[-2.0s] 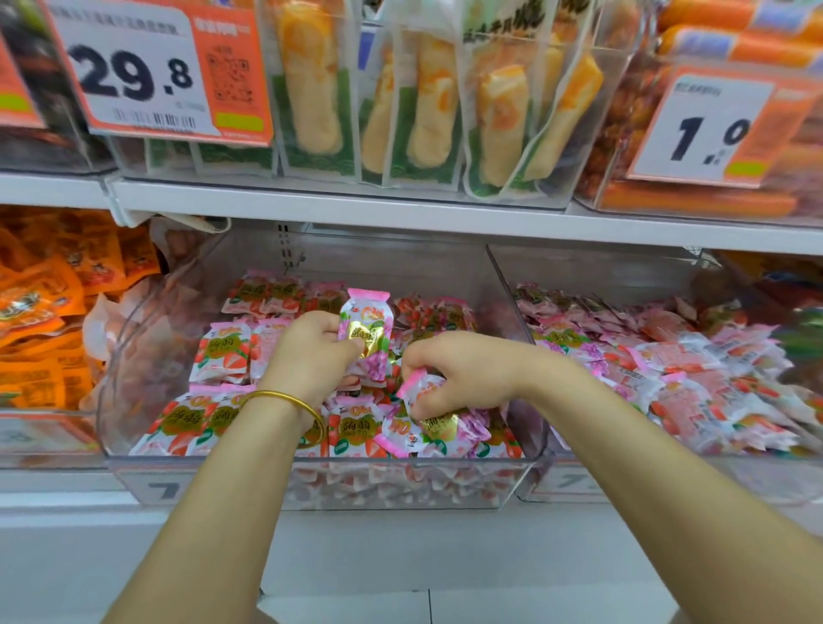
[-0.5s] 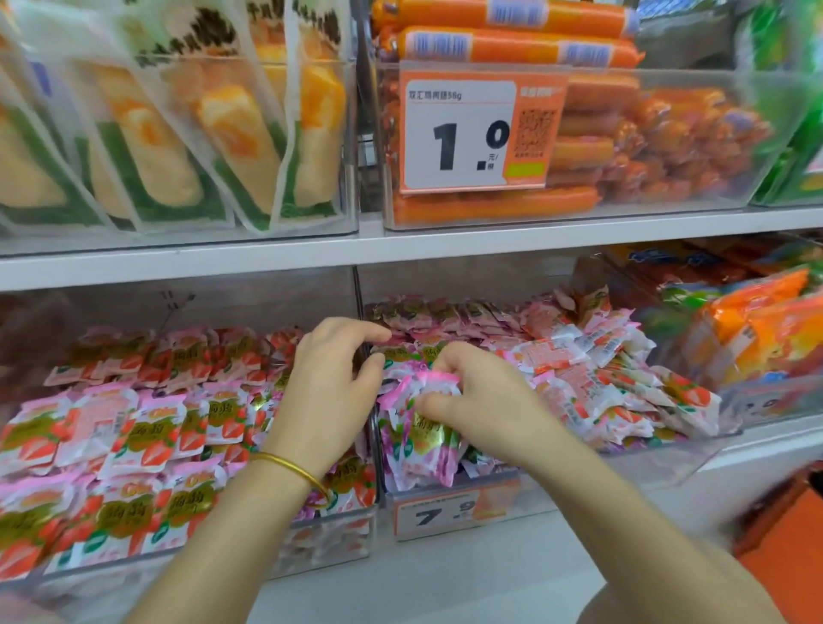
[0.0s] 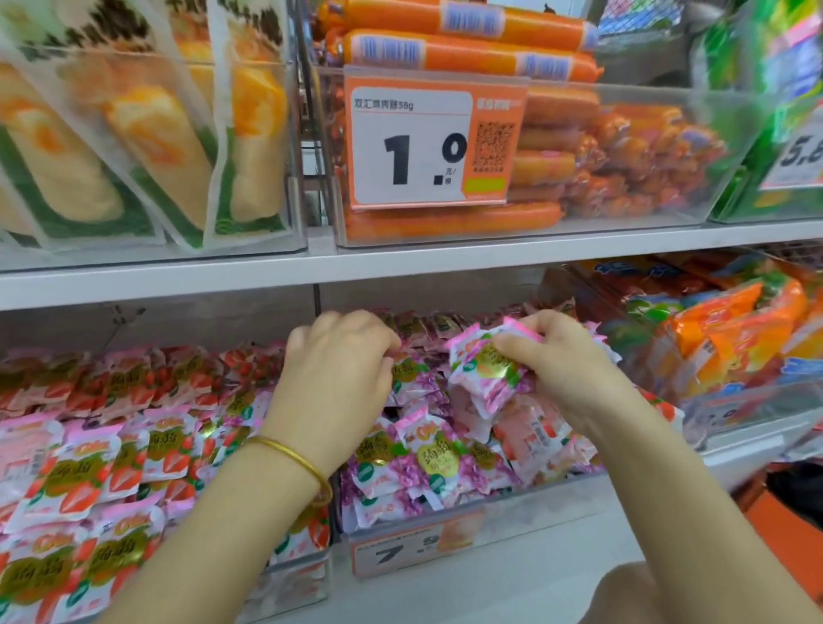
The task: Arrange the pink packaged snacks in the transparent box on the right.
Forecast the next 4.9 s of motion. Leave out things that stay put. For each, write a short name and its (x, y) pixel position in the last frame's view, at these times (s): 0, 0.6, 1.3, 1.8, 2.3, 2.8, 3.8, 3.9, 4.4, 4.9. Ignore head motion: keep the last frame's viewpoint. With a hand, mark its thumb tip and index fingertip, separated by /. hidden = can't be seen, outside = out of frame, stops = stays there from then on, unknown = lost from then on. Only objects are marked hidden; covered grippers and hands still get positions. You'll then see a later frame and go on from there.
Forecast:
bunch of pink grape jelly packets: (489, 369) (463, 306) hidden hidden hidden hidden hidden hidden hidden hidden
bunch of pink strawberry jelly packets: hidden hidden (473, 383) (471, 380) (494, 325) (489, 327) (387, 369) (348, 382) (172, 409) (185, 329)
left hand: (389, 342)/(405, 328) (399, 358)/(397, 348) (389, 359)/(385, 354) (404, 362)/(402, 351) (406, 358)/(408, 353) (395, 351)/(408, 345) (383, 371)/(372, 332) (345, 383)/(335, 348) (139, 391)/(133, 384) (91, 422)/(90, 395)
right hand: (479, 333)/(500, 339) (455, 284)/(457, 287) (488, 319)/(462, 311) (485, 381)/(473, 345) (491, 346)/(494, 305) (481, 346)/(489, 315) (386, 381)/(377, 352) (349, 391)/(340, 365) (157, 411)/(161, 391) (183, 315)/(211, 311)

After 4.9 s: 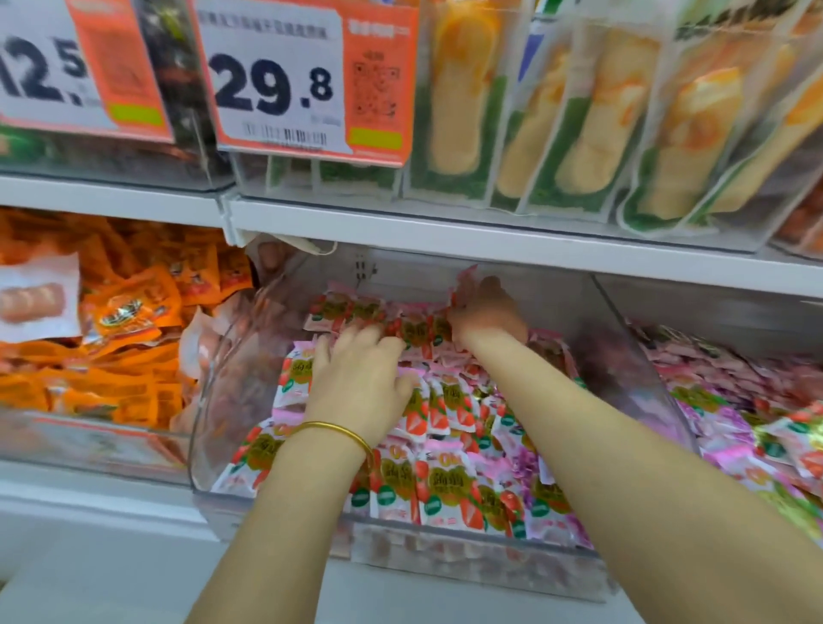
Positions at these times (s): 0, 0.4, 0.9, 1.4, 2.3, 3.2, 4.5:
bunch of pink strawberry jelly packets: (463, 299) (445, 312) (484, 332) hidden hidden hidden hidden
bunch of pink grape jelly packets: hidden hidden (550, 456) (550, 456) (580, 490) (506, 381) outside
left hand: (415, 362)/(403, 338) (413, 372)/(397, 343) (422, 375)/(414, 349) (448, 384)/(445, 352) (505, 397)/(509, 394) (500, 391)/(483, 363) (814, 386)/outside
right hand: (465, 286)/(479, 286) (438, 295)/(446, 308) (486, 326)/(496, 285) (460, 396)/(475, 359) (552, 488)/(529, 446) (576, 439)/(561, 428) outside/(792, 365)

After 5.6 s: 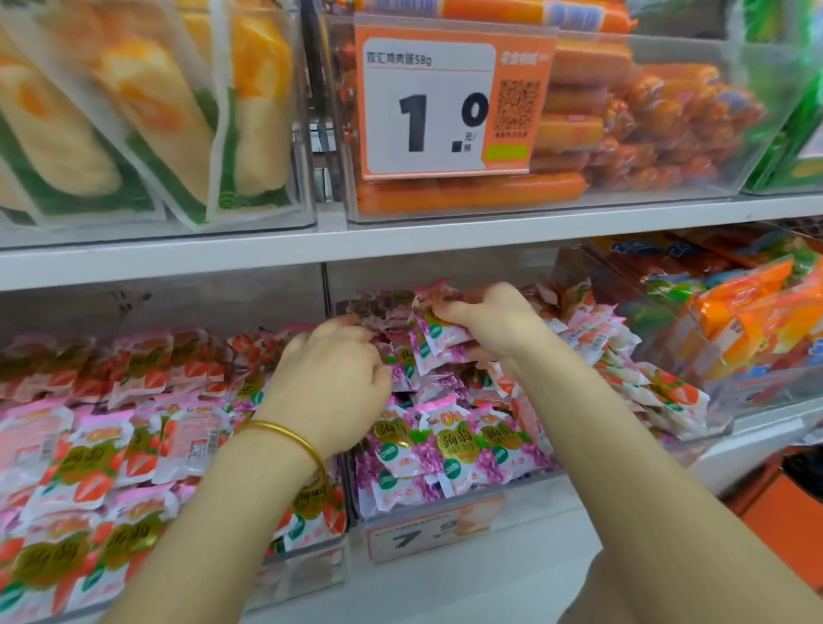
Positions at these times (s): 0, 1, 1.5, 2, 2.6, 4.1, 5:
bunch of pink grape jelly packets: (437, 329) (408, 358) hidden hidden hidden hidden hidden
bunch of pink strawberry jelly packets: (517, 355) (517, 355) (517, 355) (483, 339) (429, 323) (443, 330) (391, 363)
left hand: (384, 351)/(384, 369) (366, 350)/(359, 323) (429, 336)/(427, 318) (490, 344)/(478, 294) (438, 327)/(422, 326) (463, 338)/(445, 305) (405, 363)/(387, 338)
right hand: (426, 304)/(439, 312) (390, 307)/(362, 316) (546, 333)/(518, 313) (494, 348)/(486, 331) (484, 350)/(500, 335) (516, 384)/(544, 371) (403, 387)/(406, 361)

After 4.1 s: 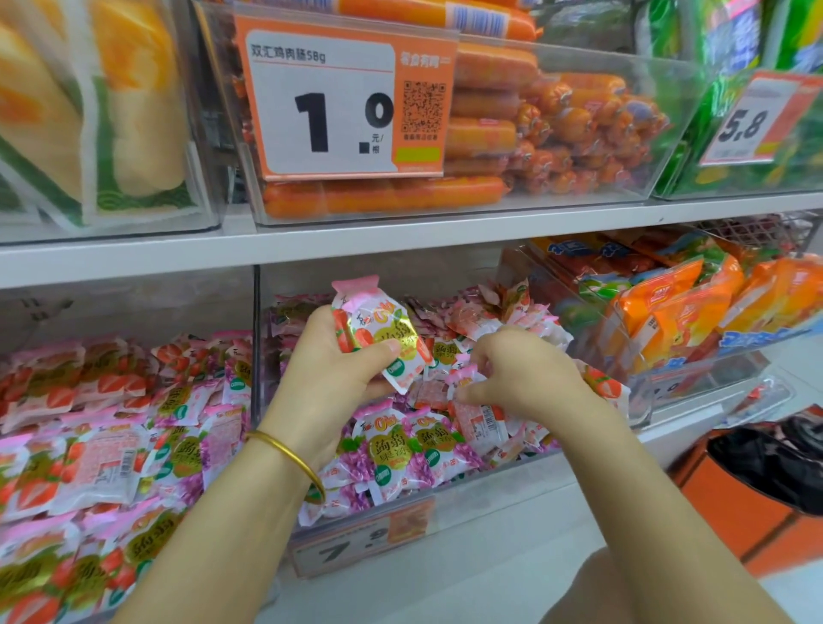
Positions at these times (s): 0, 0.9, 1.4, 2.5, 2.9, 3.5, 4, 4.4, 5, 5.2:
bunch of pink strawberry jelly packets: (381, 335) (290, 382) (49, 398) (56, 449) (78, 398) hidden hidden hidden hidden hidden
pink grape jelly packet: hidden hidden hidden hidden hidden (127, 421) (151, 429) (167, 434) (156, 354) (115, 362)
left hand: (396, 342)/(380, 308) (320, 372)/(308, 346) (32, 416)/(51, 387) outside/(12, 462) outside (44, 456)/(100, 439) (35, 428)/(83, 404) (40, 433)/(86, 411) (33, 411)/(70, 386) (28, 362)/(90, 380)
right hand: (455, 385)/(483, 372) (318, 398)/(326, 369) (54, 381)/(84, 363) (86, 406)/(111, 421) (78, 371)/(105, 372) (179, 396)/(164, 390) (175, 502)/(140, 401) (185, 489)/(177, 409) (167, 356)/(152, 352) (136, 381)/(104, 358)

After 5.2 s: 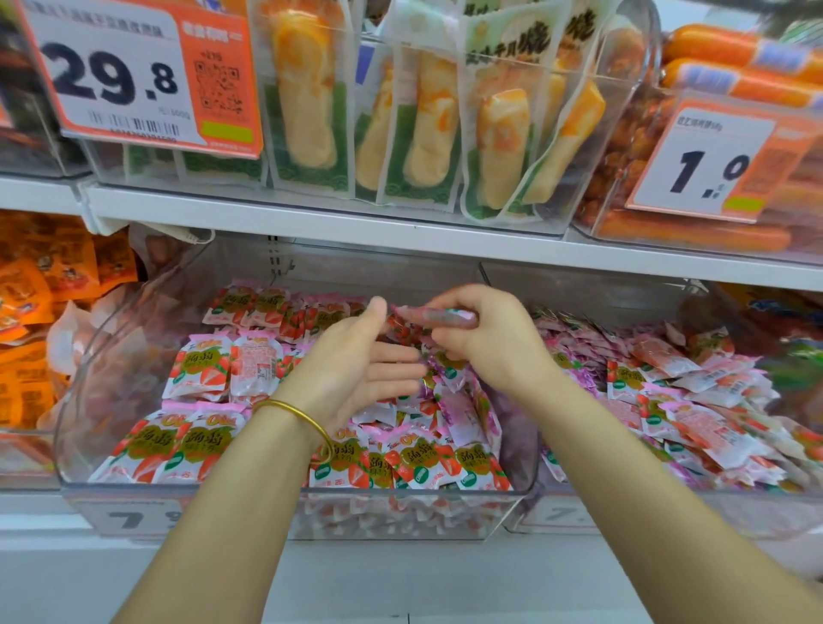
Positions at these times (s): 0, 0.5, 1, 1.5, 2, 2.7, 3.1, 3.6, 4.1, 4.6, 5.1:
pink grape jelly packet: (435, 316) (368, 349) (390, 344) (626, 373) (747, 348) (701, 334) (623, 379) (611, 384) (629, 392) hidden hidden
pink grape jelly packet: hidden (440, 333) (451, 324) (650, 365) (775, 349) (727, 330) (627, 371) (617, 381) hidden hidden hidden
bunch of pink strawberry jelly packets: hidden hidden hidden hidden hidden hidden hidden hidden hidden (654, 369) (684, 350)
left hand: (391, 303)/(409, 325) (384, 335)/(367, 332) (394, 330)/(379, 329) (607, 360)/(636, 340) (712, 399)/(661, 368) (703, 402)/(677, 413) (593, 381)/(575, 369) (591, 359)/(581, 353) (620, 407)/(602, 367) (605, 390)/(600, 369) (624, 398)/(607, 369)
right hand: (435, 334)/(418, 312) (453, 369)/(450, 339) (423, 339)/(456, 311) (631, 355)/(645, 343) (758, 333)/(792, 331) (708, 314)/(727, 326) (615, 354)/(637, 366) (607, 351)/(625, 364) (614, 417)/(614, 370) (666, 370)/(653, 348) (695, 338)/(701, 323)

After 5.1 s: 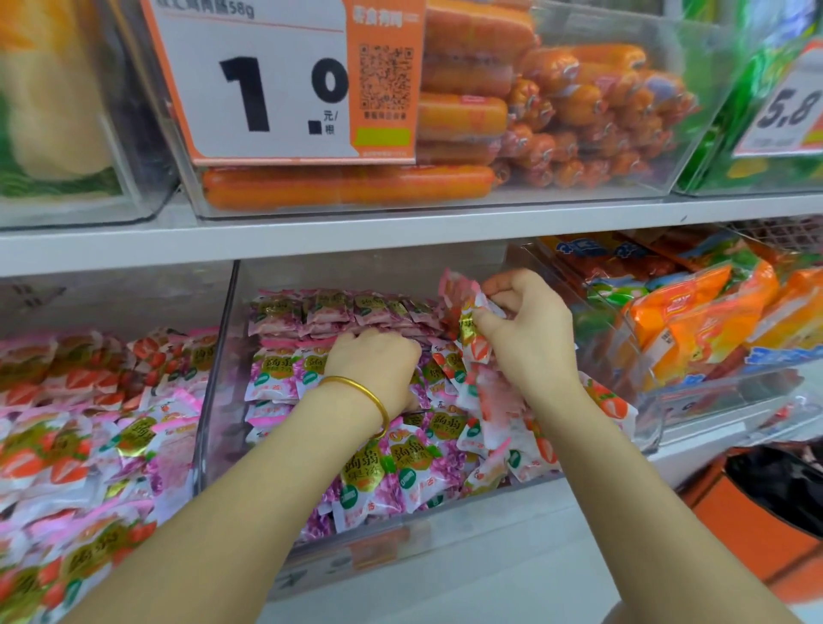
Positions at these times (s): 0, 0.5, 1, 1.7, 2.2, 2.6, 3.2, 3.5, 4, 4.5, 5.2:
bunch of pink strawberry jelly packets: (468, 322) (413, 320) (89, 440) outside (60, 317) (36, 375) hidden hidden hidden hidden hidden
pink grape jelly packet: hidden hidden hidden hidden hidden hidden hidden (136, 441) (136, 441) (119, 430) (141, 379)
left hand: (423, 387)/(408, 355) (427, 338)/(424, 327) (100, 497)/(75, 442) outside outside outside outside outside (83, 433)/(92, 409) (151, 430)/(127, 419) (148, 392)/(137, 390)
right hand: (477, 305)/(481, 286) (419, 317)/(415, 291) (61, 422)/(65, 409) (2, 329)/outside (43, 288)/(70, 329) (2, 404)/(32, 361) outside/(17, 346) (70, 400)/(44, 379) (158, 491)/(151, 402) (105, 455)/(116, 418) (248, 366)/(226, 358)

